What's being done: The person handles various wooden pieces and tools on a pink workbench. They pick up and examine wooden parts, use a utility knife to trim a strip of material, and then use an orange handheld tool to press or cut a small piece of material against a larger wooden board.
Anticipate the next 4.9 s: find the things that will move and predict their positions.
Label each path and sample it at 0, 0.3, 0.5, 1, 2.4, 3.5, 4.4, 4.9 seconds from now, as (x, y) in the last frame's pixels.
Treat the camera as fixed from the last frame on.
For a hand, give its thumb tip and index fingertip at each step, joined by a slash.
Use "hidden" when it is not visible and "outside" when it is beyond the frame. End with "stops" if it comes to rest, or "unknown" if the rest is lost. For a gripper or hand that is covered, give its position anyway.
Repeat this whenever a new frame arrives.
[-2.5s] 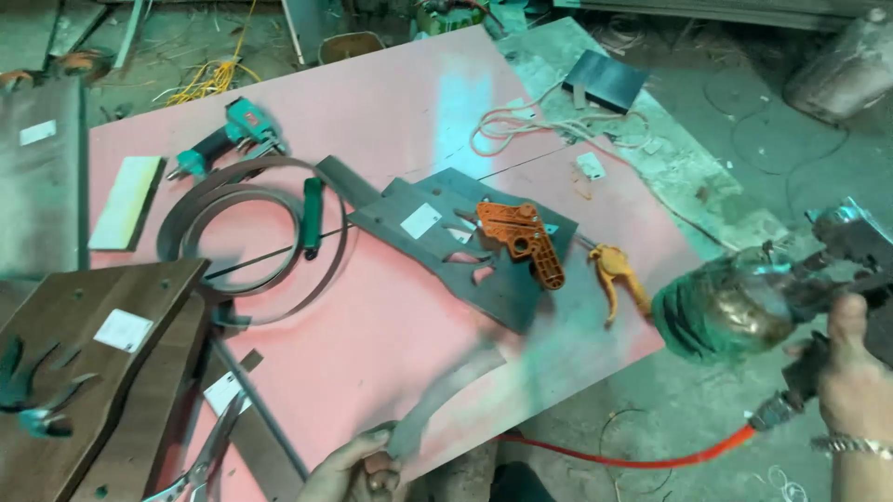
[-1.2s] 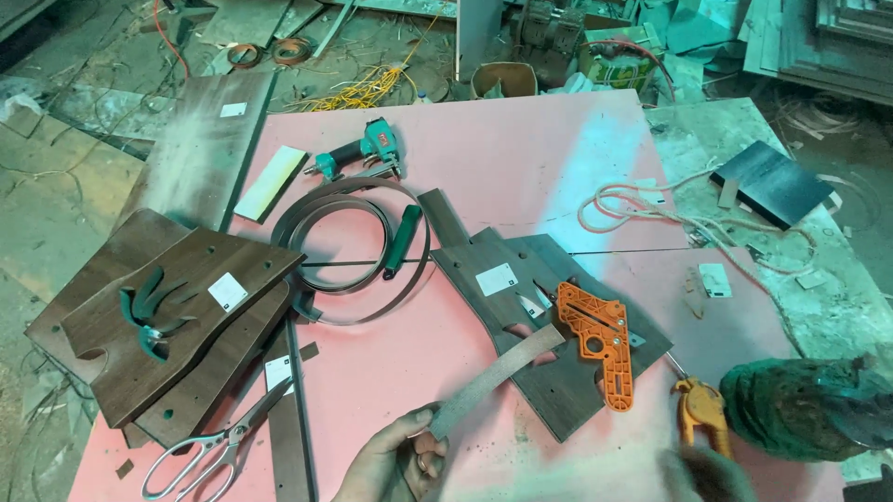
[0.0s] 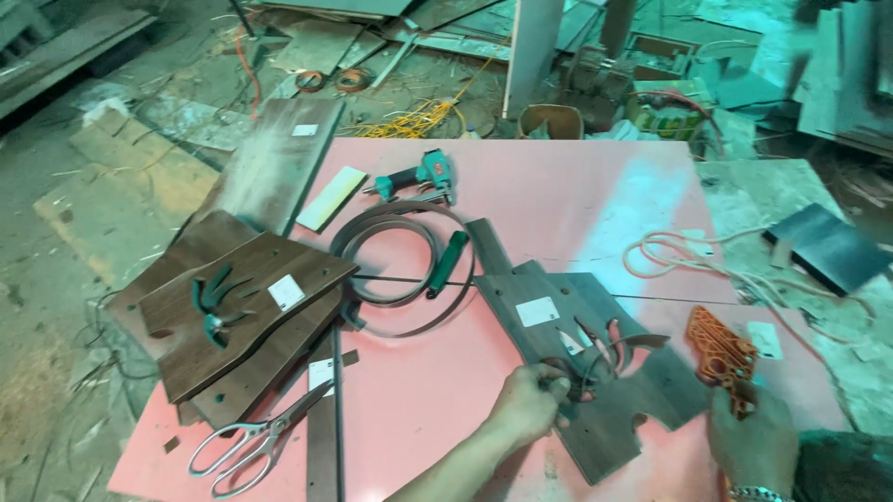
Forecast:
short brown edge banding strip: (603, 356) (616, 341) stops
orange edge trimmer: (726, 356) (717, 350) (717, 350) (717, 351) (436, 359) (421, 371) (427, 377) (413, 349)
left hand: (564, 377)/(567, 379) (397, 371)/(397, 396) (293, 385)/(303, 405) (371, 364)/(381, 366) (455, 276)/(446, 311) (453, 315)/(461, 341) (451, 353)/(459, 362) (399, 281)/(418, 318)
right hand: (724, 391)/(728, 393) (677, 358)/(679, 369) (627, 346)/(623, 375) (721, 379)/(725, 379) (477, 374)/(485, 400) (452, 379)/(459, 389) (475, 389)/(472, 382) (481, 374)/(502, 401)

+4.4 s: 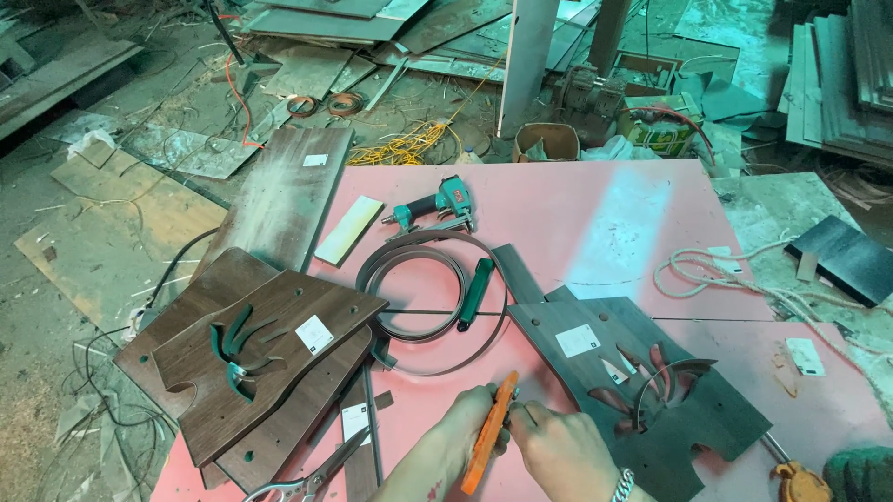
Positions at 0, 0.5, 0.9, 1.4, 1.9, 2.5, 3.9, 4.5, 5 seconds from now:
orange edge trimmer: (491, 428) (484, 403) (473, 433) (518, 446) stops
green utility knife: (474, 294) (474, 294) (474, 294) (474, 294) (482, 279) (475, 395) (493, 417) (478, 440) (476, 461)
short grey blade piece: (528, 421) (528, 424) (748, 350) (805, 327) stops
left hand: (497, 393)/(508, 403) (441, 321)/(461, 358) (449, 353)/(455, 383) (462, 381)/(462, 398) (489, 302)/(486, 280) (467, 408)/(482, 374) (499, 407)/(509, 426) (493, 439)/(510, 430) (500, 430)/(502, 456)
right hand: (526, 431)/(521, 423) (538, 417)/(564, 445) (749, 403)/(739, 395) (678, 411)/(668, 408) (624, 397)/(607, 390) (548, 370)/(532, 351) (513, 398)/(504, 408) (510, 439)/(489, 417) (532, 402)/(520, 407)

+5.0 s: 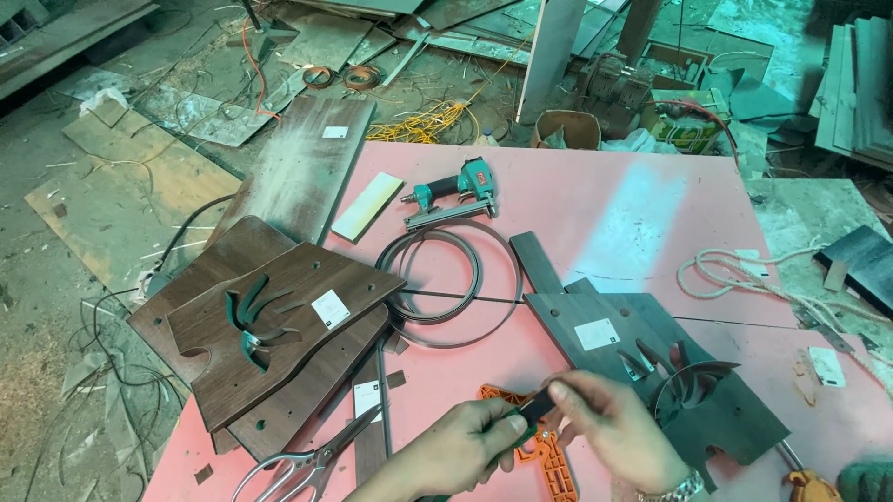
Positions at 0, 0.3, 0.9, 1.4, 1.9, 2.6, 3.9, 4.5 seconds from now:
green utility knife: (500, 446) (489, 465) (465, 453) (450, 437) (444, 434) (479, 438) (548, 414) (802, 350)
long black snap-off blade: (539, 404) (543, 402) (557, 376) (531, 387) (539, 379) (538, 384) hidden (482, 400)
left hand: (520, 417)/(521, 443) (515, 422)/(538, 418) (496, 422)/(505, 422) (510, 415)/(496, 410) (491, 405)/(477, 437) (515, 461)/(504, 443) (552, 402)/(547, 345) (479, 413)/(467, 392)
right hand: (552, 391)/(538, 395) (566, 372)/(552, 370) (603, 350)/(595, 336) (582, 360)/(577, 348) (610, 349)/(607, 342) (583, 358)/(578, 342) (588, 377)/(586, 358) (703, 350)/(713, 344)

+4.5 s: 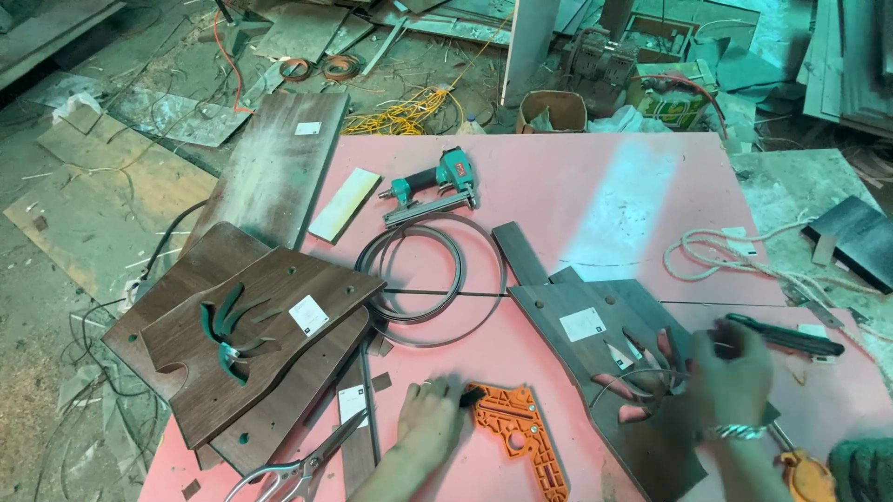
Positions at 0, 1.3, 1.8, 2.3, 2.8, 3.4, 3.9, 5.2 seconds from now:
orange edge trimmer: (519, 427) (548, 390) (546, 392) (546, 388) (501, 432) (501, 429) (499, 422) (577, 310)
long black snap-off blade: (470, 397) (500, 414) (492, 437) (494, 422) (474, 425) (473, 423) (473, 420) (499, 334)
left hand: (468, 411)/(455, 390) (492, 424)/(509, 429) (495, 433)/(500, 454) (489, 422)/(490, 435) (479, 409)/(489, 411) (476, 408)/(488, 411) (475, 405)/(487, 409) (485, 347)/(493, 339)
right hand: (688, 337)/(699, 331) (569, 383)/(553, 358) (562, 382)/(536, 377) (561, 374)/(537, 376) (501, 463)/(509, 445) (504, 470)/(492, 446) (498, 471)/(494, 448) (565, 352)/(576, 341)

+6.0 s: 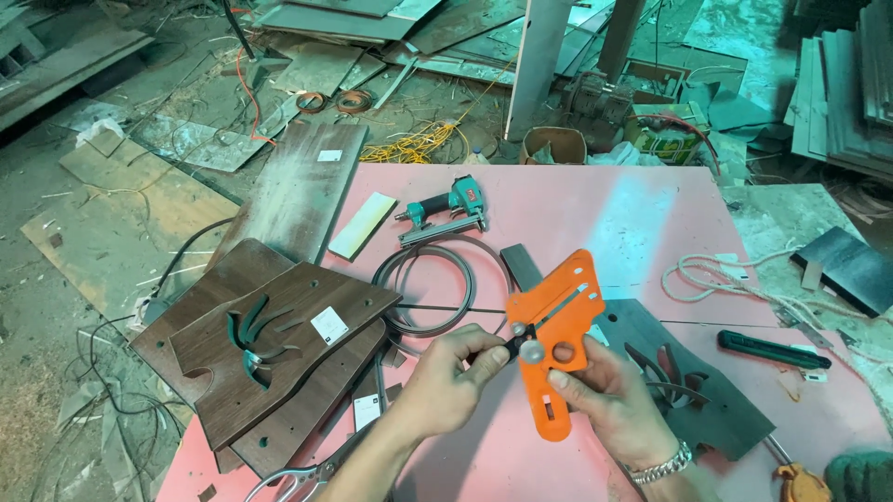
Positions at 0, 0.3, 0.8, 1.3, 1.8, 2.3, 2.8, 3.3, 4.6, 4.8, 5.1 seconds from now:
orange edge trimmer: (555, 332) (556, 329) (551, 331) (568, 331) (559, 324) (560, 334) (565, 339) (545, 354) (529, 319) stops
left hand: (501, 350)/(506, 362) (504, 343)/(508, 352) (499, 345)/(504, 350) (486, 342)/(485, 325) (494, 360)/(497, 368) (503, 374)/(505, 385) (510, 378)/(513, 389) (511, 371)/(511, 383) (519, 375)/(504, 367) (522, 372)/(512, 363) (521, 372)/(514, 361)
right hand: (555, 372)/(552, 353) (549, 369)/(539, 342) (544, 370)/(534, 346) (564, 372)/(553, 347) (553, 367)/(540, 338) (560, 373)/(546, 357) (562, 379)/(551, 362) (545, 393)/(531, 369) (534, 373)/(525, 354) (534, 368)/(528, 337) (533, 371)/(527, 340)

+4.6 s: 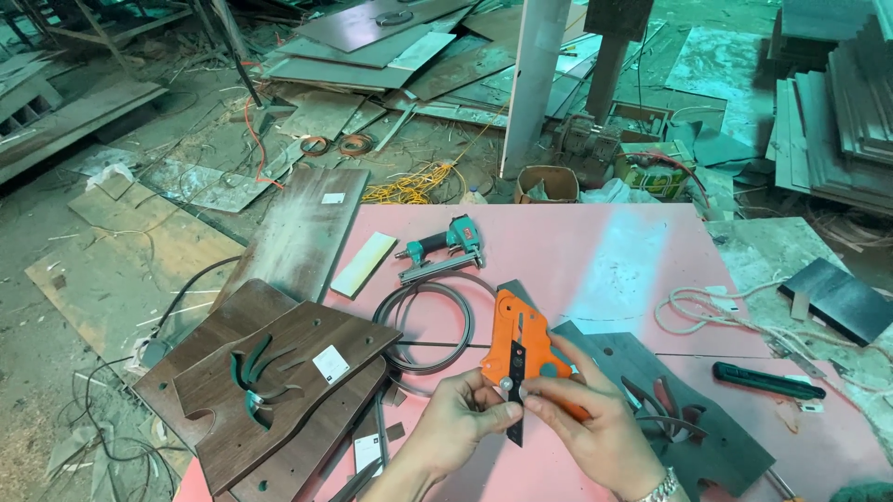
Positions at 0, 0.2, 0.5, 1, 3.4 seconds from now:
orange edge trimmer: (527, 353) (530, 352) (528, 353) (531, 347) (547, 342)
long black snap-off blade: (515, 390) (517, 390) (516, 391) (519, 387) (539, 384)
right hand: (534, 406)/(525, 387) (533, 401)/(527, 371) (533, 404)/(526, 374) (534, 397)/(532, 380) (554, 389)/(549, 381)

